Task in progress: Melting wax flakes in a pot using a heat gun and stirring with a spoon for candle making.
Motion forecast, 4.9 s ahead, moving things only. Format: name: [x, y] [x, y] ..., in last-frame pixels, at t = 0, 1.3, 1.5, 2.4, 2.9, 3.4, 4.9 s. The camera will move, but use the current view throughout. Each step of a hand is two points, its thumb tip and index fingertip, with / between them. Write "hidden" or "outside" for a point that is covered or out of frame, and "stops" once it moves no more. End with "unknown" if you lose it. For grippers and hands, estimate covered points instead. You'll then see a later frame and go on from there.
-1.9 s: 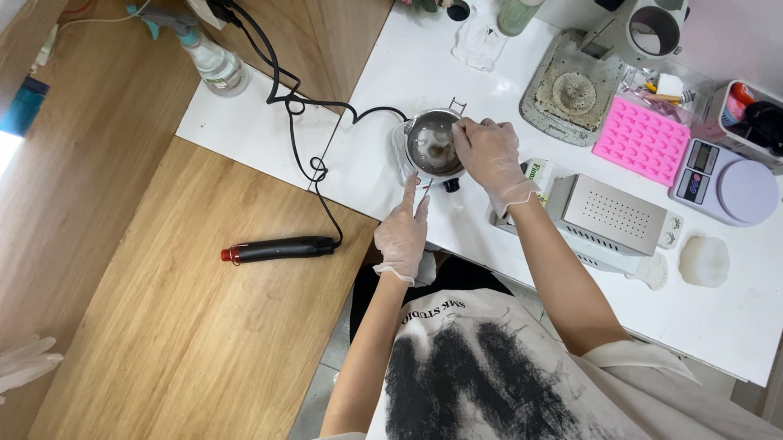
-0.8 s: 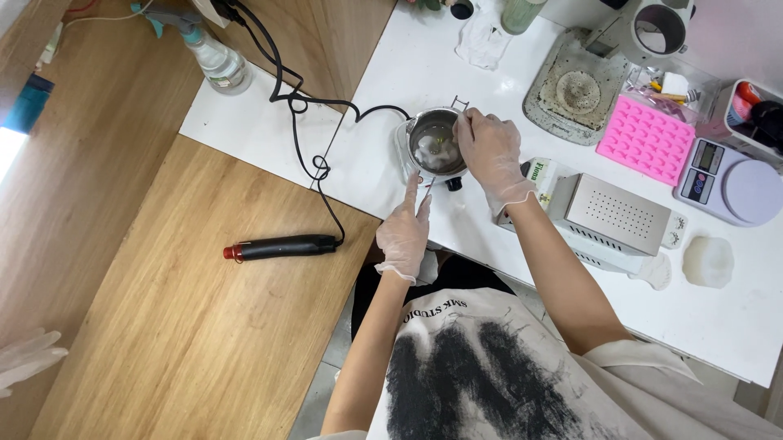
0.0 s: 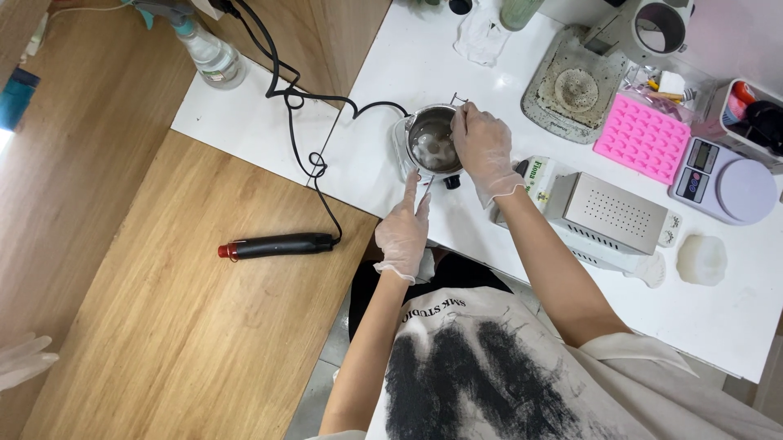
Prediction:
right hand: [459, 110]/[466, 116] [465, 107]/[470, 114] [466, 106]/[471, 112] [470, 100]/[474, 105] [459, 112]/[460, 122] [452, 132]/[456, 132] [453, 130]/[457, 128]

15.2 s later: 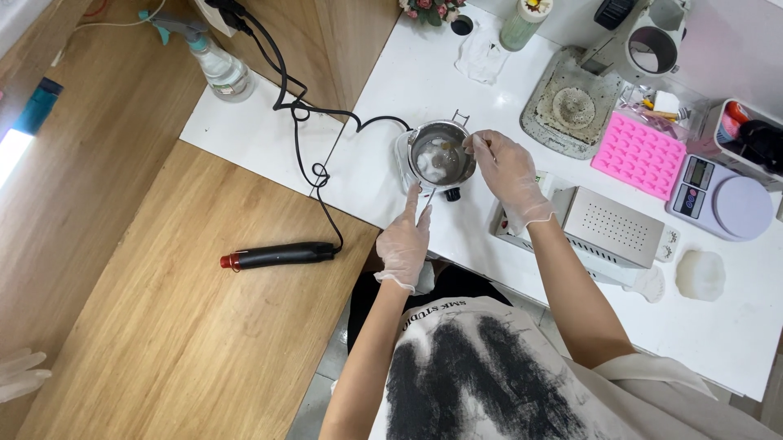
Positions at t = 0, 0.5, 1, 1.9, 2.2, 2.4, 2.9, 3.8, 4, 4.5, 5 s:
small metal spoon: [459, 145] [449, 158] [452, 155] [451, 158] [449, 161] [450, 153] stops
right hand: [478, 139]/[470, 146] [461, 149]/[458, 158] [464, 149]/[461, 160] [465, 144]/[462, 160] [463, 148]/[460, 163] [465, 141]/[460, 152] [456, 141]/[458, 155] [454, 138]/[457, 150] [453, 139]/[459, 151] [454, 137]/[458, 150] [456, 133]/[456, 152]

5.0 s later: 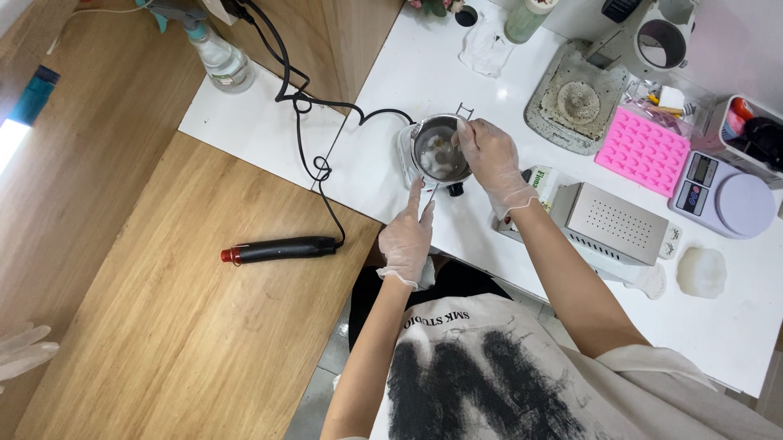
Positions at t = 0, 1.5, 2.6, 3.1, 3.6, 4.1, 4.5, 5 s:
right hand: [459, 124]/[459, 143] [454, 120]/[459, 135] [449, 119]/[455, 131] [451, 121]/[457, 134] [450, 123]/[456, 129] [472, 107]/[473, 126] [467, 121]/[466, 136] [454, 136]/[460, 142]

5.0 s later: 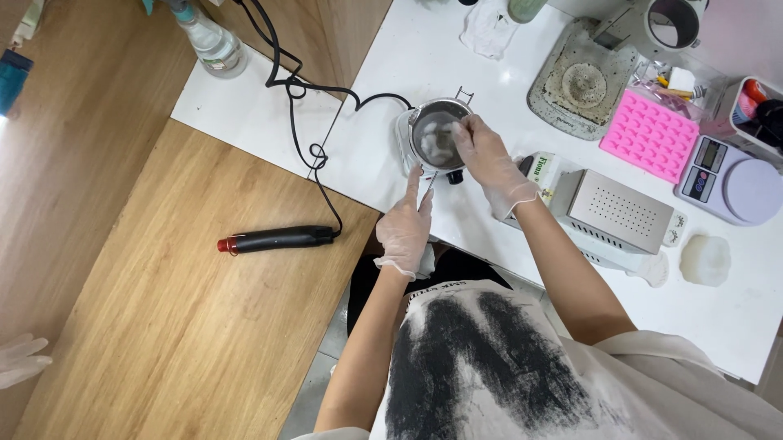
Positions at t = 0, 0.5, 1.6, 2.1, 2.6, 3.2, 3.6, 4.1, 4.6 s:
small metal spoon: [449, 134] [454, 140] [450, 146] [453, 140] [448, 144] [462, 144] stops
right hand: [456, 125]/[463, 131] [461, 124]/[459, 134] [454, 131]/[456, 142] [461, 125]/[458, 137] [456, 132]/[455, 143] [473, 123]/[469, 145] [470, 125]/[467, 145] [481, 118]/[473, 138] [470, 127]/[466, 145]

